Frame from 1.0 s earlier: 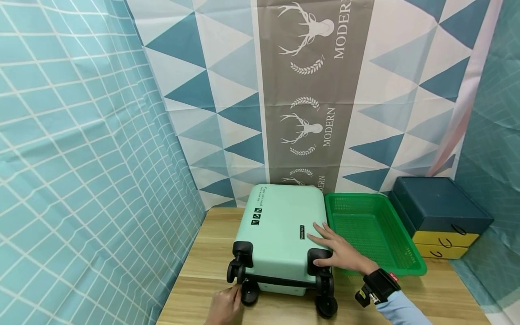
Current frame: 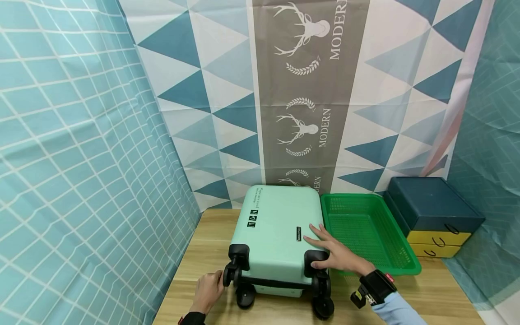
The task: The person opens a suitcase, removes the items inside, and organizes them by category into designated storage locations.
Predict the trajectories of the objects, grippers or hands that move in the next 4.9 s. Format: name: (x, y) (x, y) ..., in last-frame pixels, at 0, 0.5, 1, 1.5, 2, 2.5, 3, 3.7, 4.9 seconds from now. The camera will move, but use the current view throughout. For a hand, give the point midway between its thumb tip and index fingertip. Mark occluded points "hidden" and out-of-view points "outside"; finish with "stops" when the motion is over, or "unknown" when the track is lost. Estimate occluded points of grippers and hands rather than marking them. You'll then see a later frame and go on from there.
mint green suitcase: (279, 243) (281, 242) (284, 242) (283, 243) (283, 243) (274, 240) (269, 236) (263, 237) (249, 239)
left hand: (218, 281) (222, 274) (224, 271) (253, 253) (273, 261) (255, 253) (248, 260) (233, 251) (191, 249)
right hand: (305, 253) (308, 252) (313, 249) (314, 248) (315, 247) (305, 229) (283, 215) (284, 227) (294, 293)

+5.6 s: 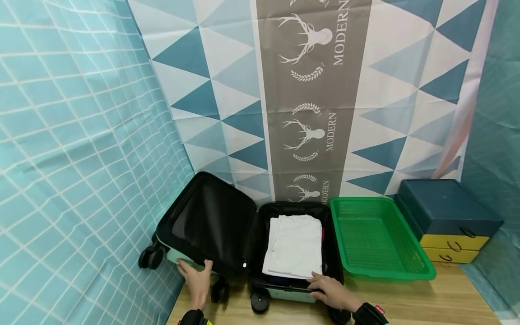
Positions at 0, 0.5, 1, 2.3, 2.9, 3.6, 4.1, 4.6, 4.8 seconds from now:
folded white garment: (293, 246) (293, 246) (293, 246) (293, 246) (293, 246) (282, 240) (286, 236) (290, 238) (295, 235)
left hand: (184, 260) (183, 273) (183, 274) (272, 266) (273, 274) (268, 261) (268, 256) unknown
right hand: (304, 297) (304, 297) (305, 296) (303, 295) (304, 256) (302, 246) (307, 241) (304, 242) (314, 235)

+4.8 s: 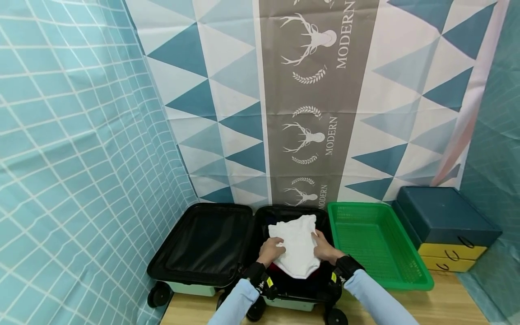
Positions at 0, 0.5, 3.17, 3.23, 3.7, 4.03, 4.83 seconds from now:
folded white garment: (295, 246) (337, 237) (369, 253) stops
left hand: (280, 248) (320, 243) (330, 310) (330, 312) (320, 293) (290, 265) (285, 250)
right hand: (311, 241) (348, 231) unknown

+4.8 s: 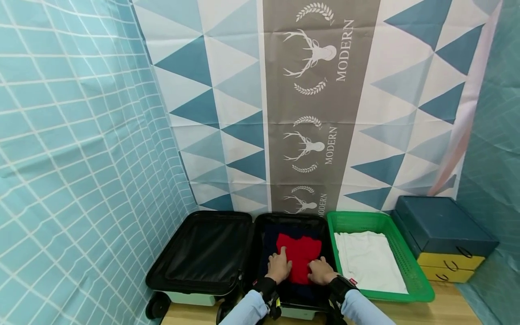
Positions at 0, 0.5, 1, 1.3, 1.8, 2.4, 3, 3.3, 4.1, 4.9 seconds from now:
folded red garment: (299, 256) (300, 256) (303, 252) (300, 243) (302, 248) (304, 254) (323, 254) (338, 250) (362, 258) (369, 261)
left hand: (285, 258) (288, 261) (298, 254) (303, 250) (299, 247) (292, 255) (301, 258) (318, 257) (352, 303) (335, 299)
right hand: (306, 279) (305, 272) (305, 262) (303, 253) (307, 246) (304, 250) (326, 247) (346, 240) (371, 252) unknown

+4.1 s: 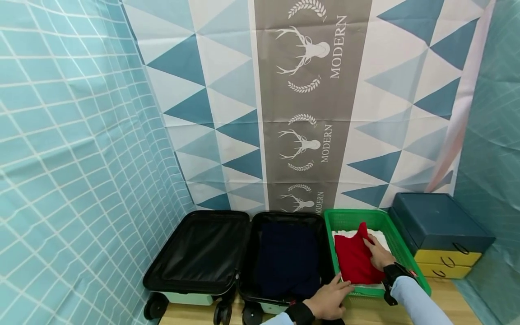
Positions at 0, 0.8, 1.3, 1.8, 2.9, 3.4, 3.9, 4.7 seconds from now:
left hand: (348, 302) (332, 298) (325, 290) (296, 288) unknown

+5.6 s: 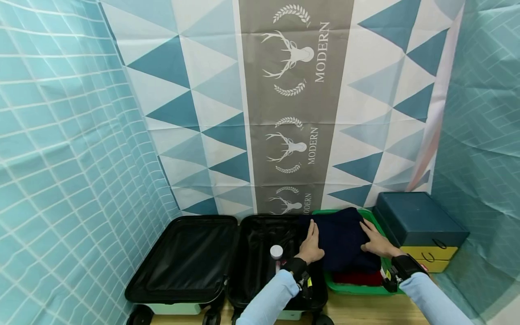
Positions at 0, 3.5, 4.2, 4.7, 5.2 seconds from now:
folded navy garment: (340, 241) (353, 256) stops
left hand: (316, 239) (340, 294) (326, 297) (317, 312) (317, 313)

